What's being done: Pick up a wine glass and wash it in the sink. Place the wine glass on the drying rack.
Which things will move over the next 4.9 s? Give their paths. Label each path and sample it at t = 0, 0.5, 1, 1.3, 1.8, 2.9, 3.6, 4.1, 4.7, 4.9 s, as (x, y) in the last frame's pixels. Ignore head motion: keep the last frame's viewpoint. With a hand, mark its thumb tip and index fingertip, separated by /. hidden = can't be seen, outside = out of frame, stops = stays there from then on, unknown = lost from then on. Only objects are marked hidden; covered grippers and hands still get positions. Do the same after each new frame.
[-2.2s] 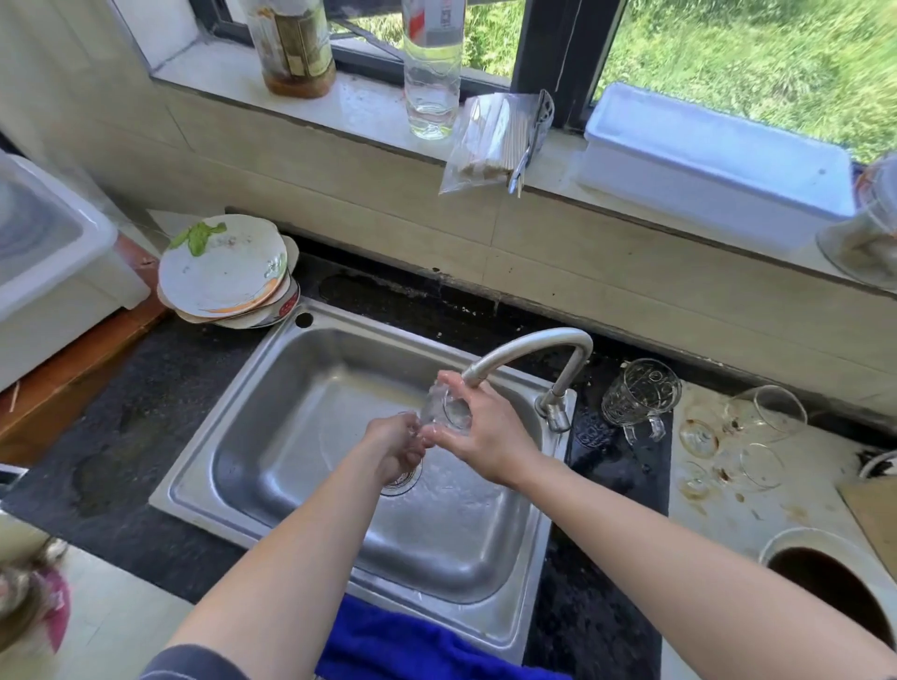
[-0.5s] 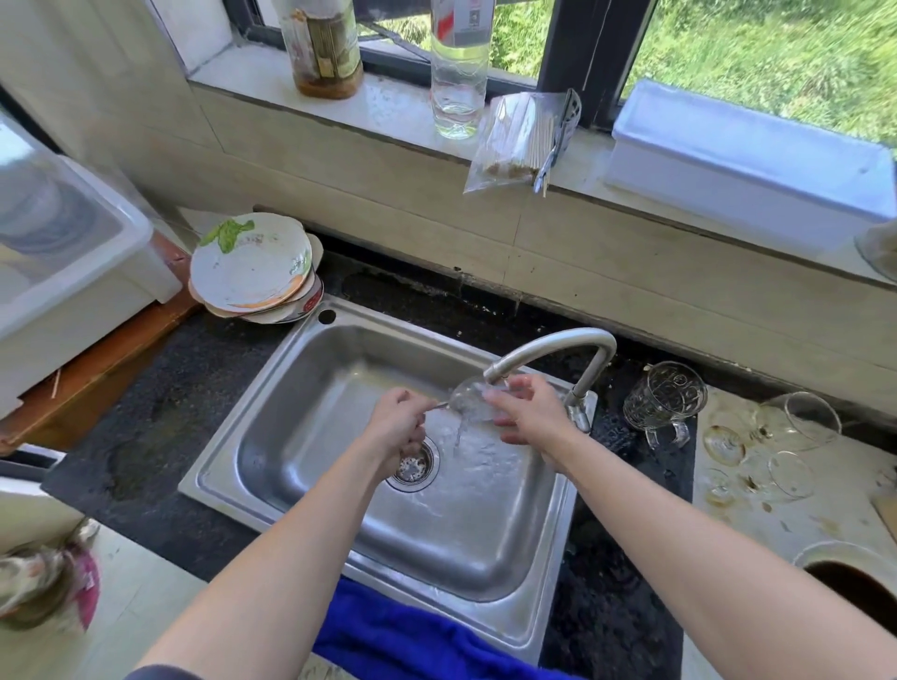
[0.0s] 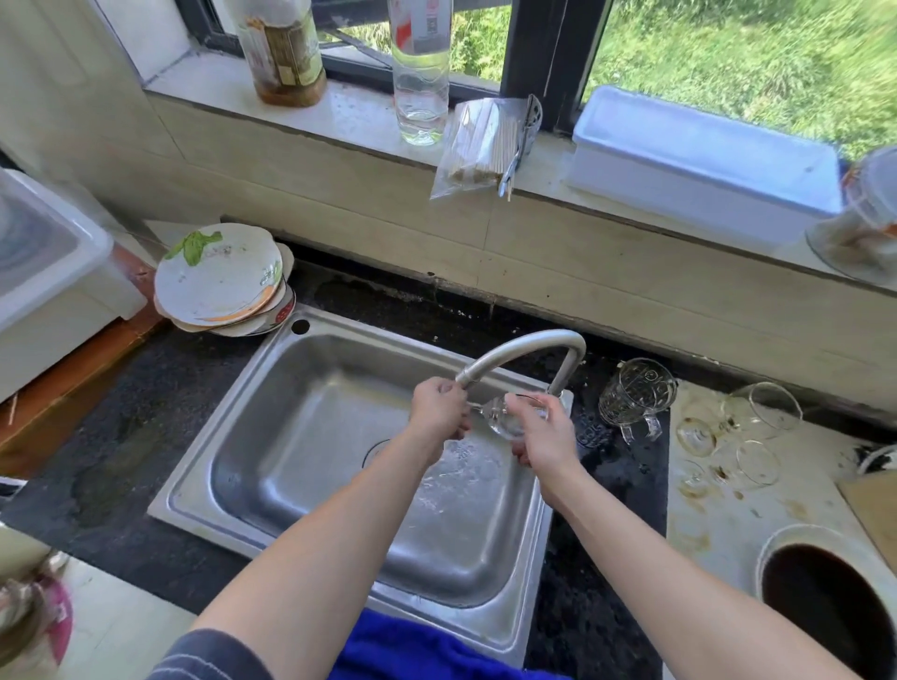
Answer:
small clear wine glass: (495, 414) (476, 445) (456, 435) (457, 434) (607, 582) hidden hidden hidden hidden hidden
left hand: (465, 387)/(464, 392) (471, 404)/(476, 395) (371, 418)/(380, 410) (360, 421)/(368, 421) (492, 509)/(494, 515) unknown
right hand: (509, 393)/(516, 397) (477, 450)/(470, 429) (444, 403)/(442, 415) (448, 410)/(448, 415) (618, 563)/(607, 577) unknown

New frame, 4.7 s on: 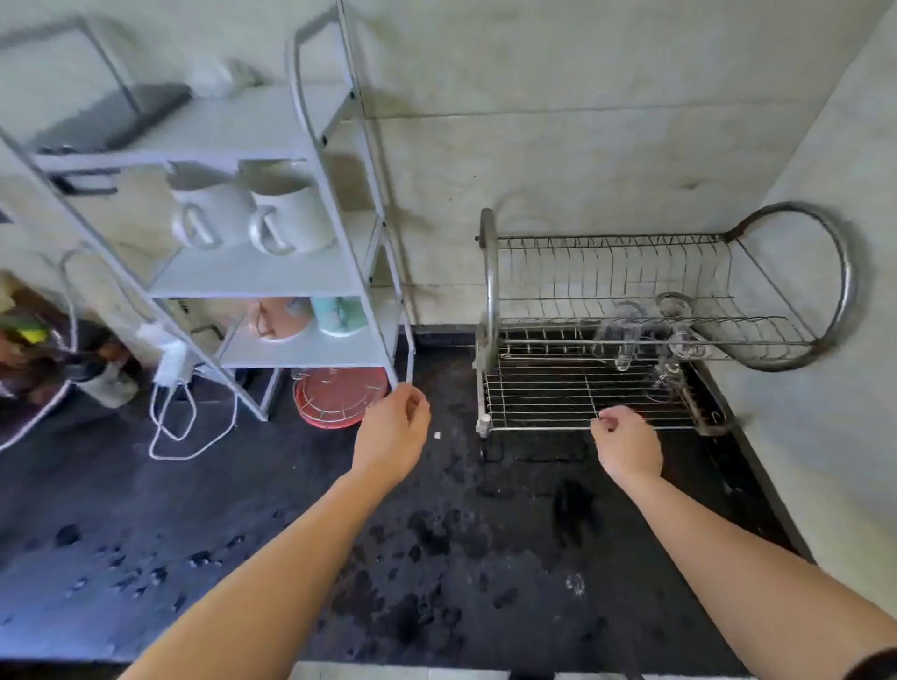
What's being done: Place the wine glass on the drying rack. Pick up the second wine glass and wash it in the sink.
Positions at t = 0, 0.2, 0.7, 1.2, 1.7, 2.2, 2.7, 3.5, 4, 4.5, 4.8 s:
left hand: (423, 400)/(426, 405) (278, 498)/(286, 499) outside outside outside outside outside outside outside outside outside
right hand: (595, 419)/(599, 415) (464, 464)/(466, 458) (99, 526)/(109, 516) outside outside outside outside outside outside outside outside

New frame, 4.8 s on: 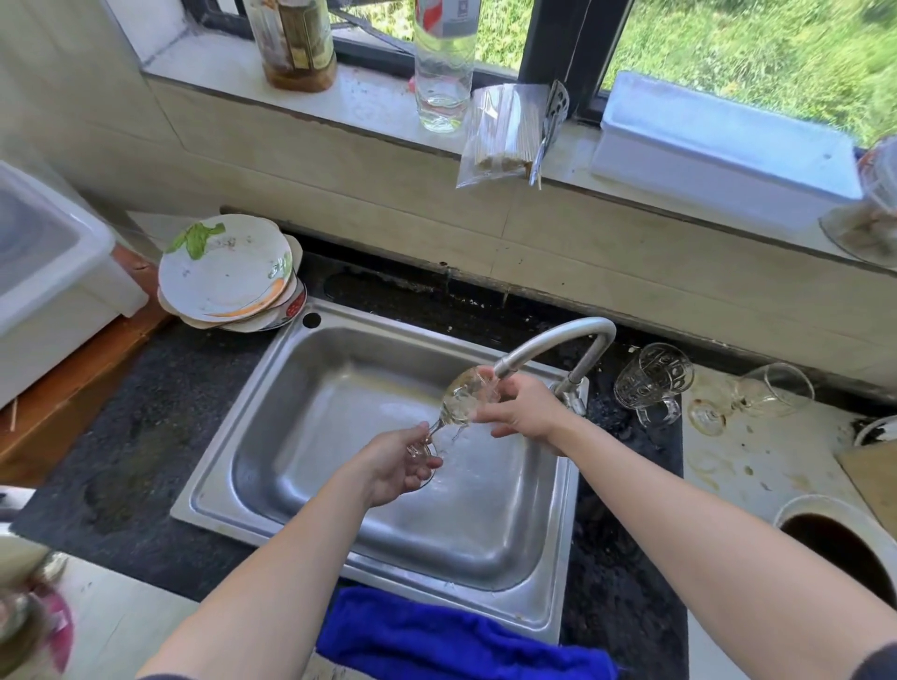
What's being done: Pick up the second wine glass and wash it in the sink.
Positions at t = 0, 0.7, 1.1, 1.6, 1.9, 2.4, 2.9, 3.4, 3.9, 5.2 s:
small clear wine glass: (461, 402) (466, 393) (469, 399) (474, 394) (470, 396) (457, 383) (454, 399) (456, 400) (466, 401) (469, 394)
left hand: (429, 428)/(430, 444) (440, 373)/(432, 377) (452, 414)/(456, 415) (453, 372)/(458, 369) (456, 370)/(461, 369) (438, 361)/(442, 366) (442, 392)/(445, 393) (434, 405)/(437, 411) (436, 390)/(442, 386) (432, 394)/(433, 394)
right hand: (467, 418)/(472, 379) (496, 391)/(490, 393) (479, 413)/(471, 409) (488, 427)/(469, 397) (486, 428)/(467, 393) (466, 404)/(458, 394) (478, 431)/(458, 406) (466, 434)/(449, 398) (480, 386)/(474, 394) (468, 411)/(478, 396)

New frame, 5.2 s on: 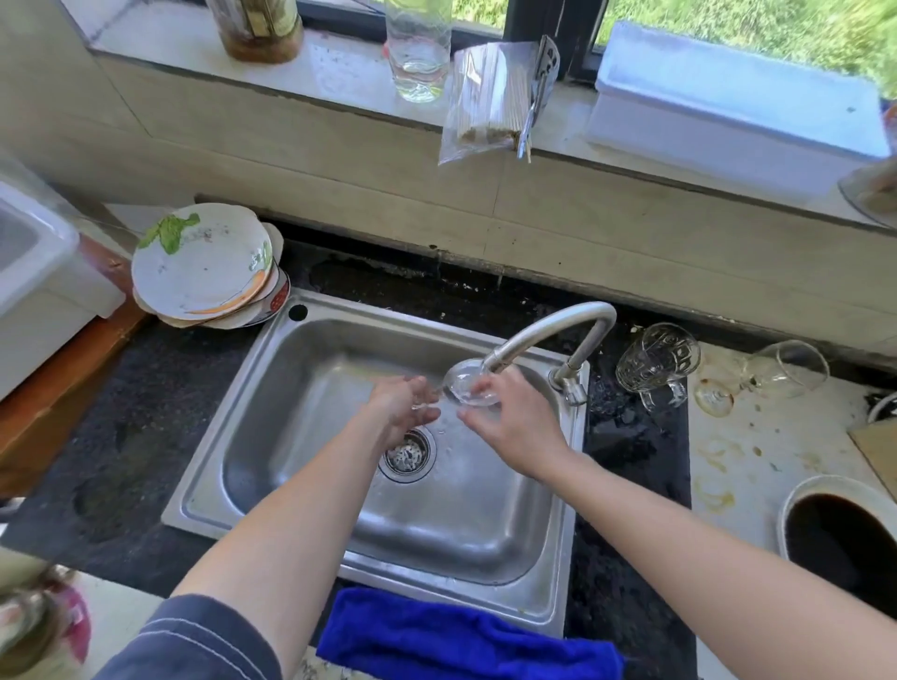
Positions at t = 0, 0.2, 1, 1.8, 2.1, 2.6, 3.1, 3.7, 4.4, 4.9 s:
small clear wine glass: (464, 384) (469, 375) (446, 392) (487, 389) (514, 392) (528, 426) (552, 408) (502, 427) (466, 382) (471, 421)
left hand: (425, 387)/(426, 386) (422, 394)/(424, 395) (388, 378)/(393, 395) (479, 383)/(471, 382) (507, 376)/(495, 363) (475, 362)/(493, 389) (496, 369)/(508, 391) (496, 387)/(504, 375) (401, 326)/(415, 351) (383, 391)/(386, 412)
right hand: (461, 406)/(471, 388) (475, 370)/(489, 362) (450, 358)/(443, 379) (478, 400)/(493, 365) (502, 415)/(522, 369) (514, 449)/(514, 393) (562, 400)/(569, 384) (522, 448)/(519, 415) (451, 395)/(457, 391) (468, 384)/(462, 394)

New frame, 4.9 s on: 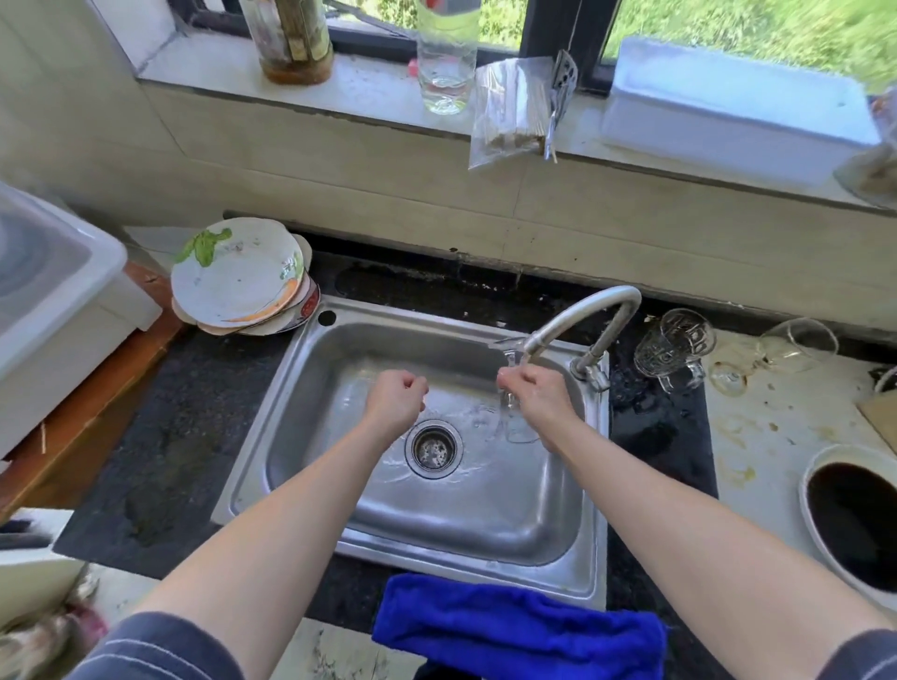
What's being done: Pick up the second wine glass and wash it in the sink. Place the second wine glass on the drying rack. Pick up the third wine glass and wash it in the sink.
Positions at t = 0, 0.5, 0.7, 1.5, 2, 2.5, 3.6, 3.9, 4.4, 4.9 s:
small clear wine glass: (514, 402) (698, 460) outside hidden hidden hidden hidden hidden hidden hidden
left hand: (422, 384)/(426, 403) (568, 418)/(563, 437) (708, 498)/(691, 514) outside unknown
right hand: (503, 373)/(497, 383) (659, 428)/(663, 433) (859, 541)/(854, 546) outside unknown

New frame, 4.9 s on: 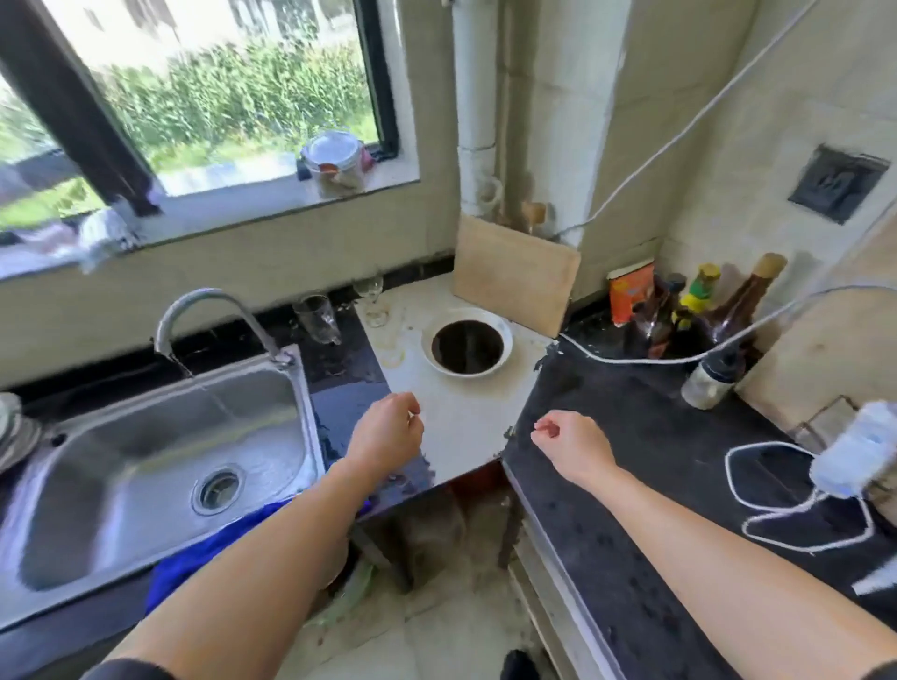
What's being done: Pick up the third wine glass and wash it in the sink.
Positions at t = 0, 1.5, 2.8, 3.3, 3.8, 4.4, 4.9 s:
large clear wine glass: (370, 293) (345, 261) (183, 399) (186, 404) (185, 404) (185, 396) (166, 393)
left hand: (410, 415)/(415, 412) (280, 374)/(286, 378) (181, 446)/(188, 447) (170, 439)/(174, 438) (169, 439)/(171, 441) (171, 433)/(174, 436) (122, 404)/(121, 415)
right hand: (536, 432)/(536, 433) (331, 249)/(354, 242) (170, 401)/(174, 376) (161, 388)/(183, 389) (160, 382)/(189, 382) (164, 379)/(177, 375) (181, 377)/(186, 381)

